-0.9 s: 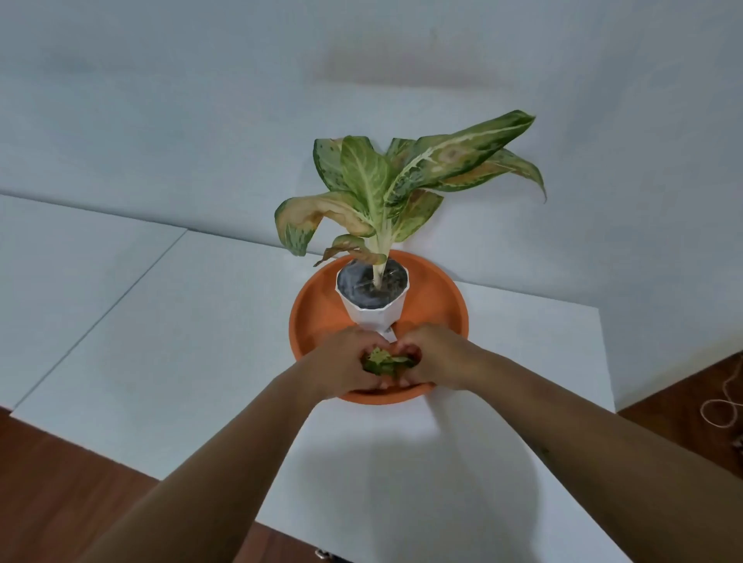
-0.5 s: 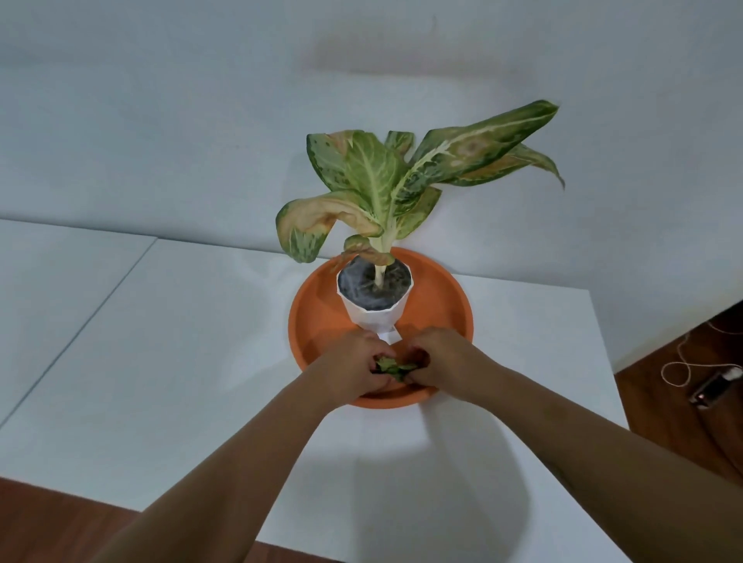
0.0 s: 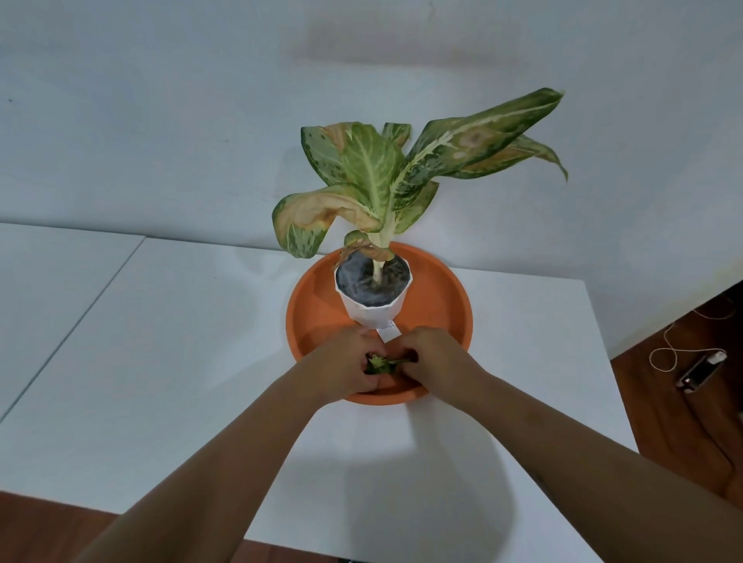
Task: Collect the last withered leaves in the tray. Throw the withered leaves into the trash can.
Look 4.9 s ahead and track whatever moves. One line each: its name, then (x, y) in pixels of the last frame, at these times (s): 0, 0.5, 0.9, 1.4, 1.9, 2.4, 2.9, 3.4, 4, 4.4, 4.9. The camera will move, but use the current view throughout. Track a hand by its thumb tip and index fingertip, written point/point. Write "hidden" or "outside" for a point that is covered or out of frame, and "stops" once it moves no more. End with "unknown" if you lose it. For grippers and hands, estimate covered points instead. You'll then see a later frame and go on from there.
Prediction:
dark green leaf scraps: (373, 364) (373, 364) (375, 360) (379, 352) (373, 355) (375, 356) (369, 336) (407, 337) (659, 398) (737, 418) (664, 434)
light green leaf scraps: (389, 364) (398, 364) (397, 362) (407, 350) (389, 380) (389, 368) (409, 325) (449, 330) (725, 409) outside (720, 430)
left hand: (385, 377)/(390, 359) (387, 372)/(383, 359) (386, 358)/(391, 353) (370, 350)/(374, 352) (362, 350)/(366, 352) (374, 351)/(380, 351) (364, 335)/(371, 329) (406, 335)/(410, 330) (659, 400)/(662, 395) (738, 424)/(730, 414) (655, 433)/(664, 433)
right hand: (402, 363)/(391, 365) (407, 368)/(396, 362) (407, 358)/(399, 362) (418, 351)/(414, 351) (398, 380)/(395, 374) (407, 366)/(398, 369) (409, 335)/(414, 335) (442, 331)/(441, 327) (720, 409)/(705, 400) outside (714, 432)/(717, 433)

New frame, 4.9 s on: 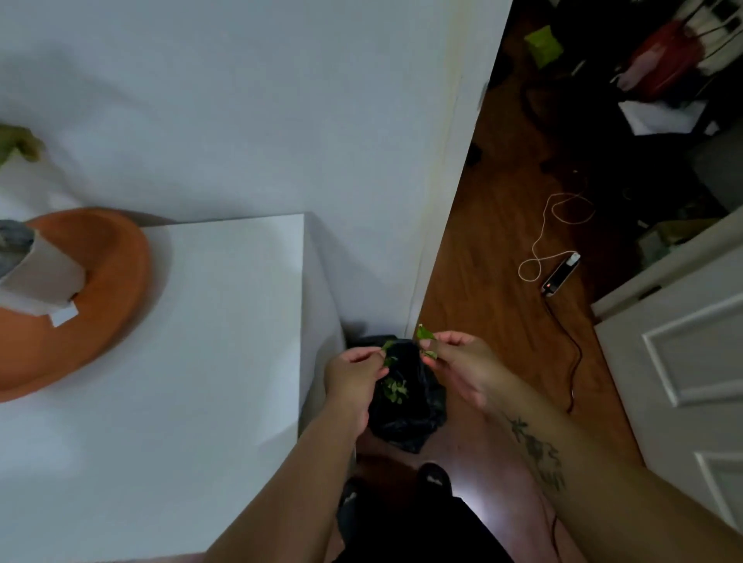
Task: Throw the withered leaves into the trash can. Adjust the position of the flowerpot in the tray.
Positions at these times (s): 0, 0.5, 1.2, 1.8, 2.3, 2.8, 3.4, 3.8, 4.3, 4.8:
dark green leaf scraps: (387, 353) (398, 379) (392, 381) hidden hidden hidden hidden hidden hidden hidden
light green leaf scraps: (425, 339) (419, 370) (408, 384) hidden hidden hidden hidden hidden hidden hidden
white flowerpot with leafy plant: (32, 270) (32, 270) (32, 270) (32, 270) (32, 270) (32, 270) (32, 270) (22, 276) (32, 280) (19, 283)
left hand: (381, 354)/(385, 352) (392, 381)/(398, 381) (382, 379)/(388, 378) (385, 372)/(394, 372) (376, 295)/(386, 301) (181, 288)/(189, 299) outside outside (16, 310)/outside outside
right hand: (420, 342)/(422, 342) (416, 374)/(421, 373) (410, 375)/(404, 379) (412, 374)/(409, 377) (416, 295)/(414, 301) (282, 253)/(283, 266) (91, 279)/(108, 256) (128, 296)/(123, 270) (138, 298)/(129, 272) (109, 307)/(113, 275)

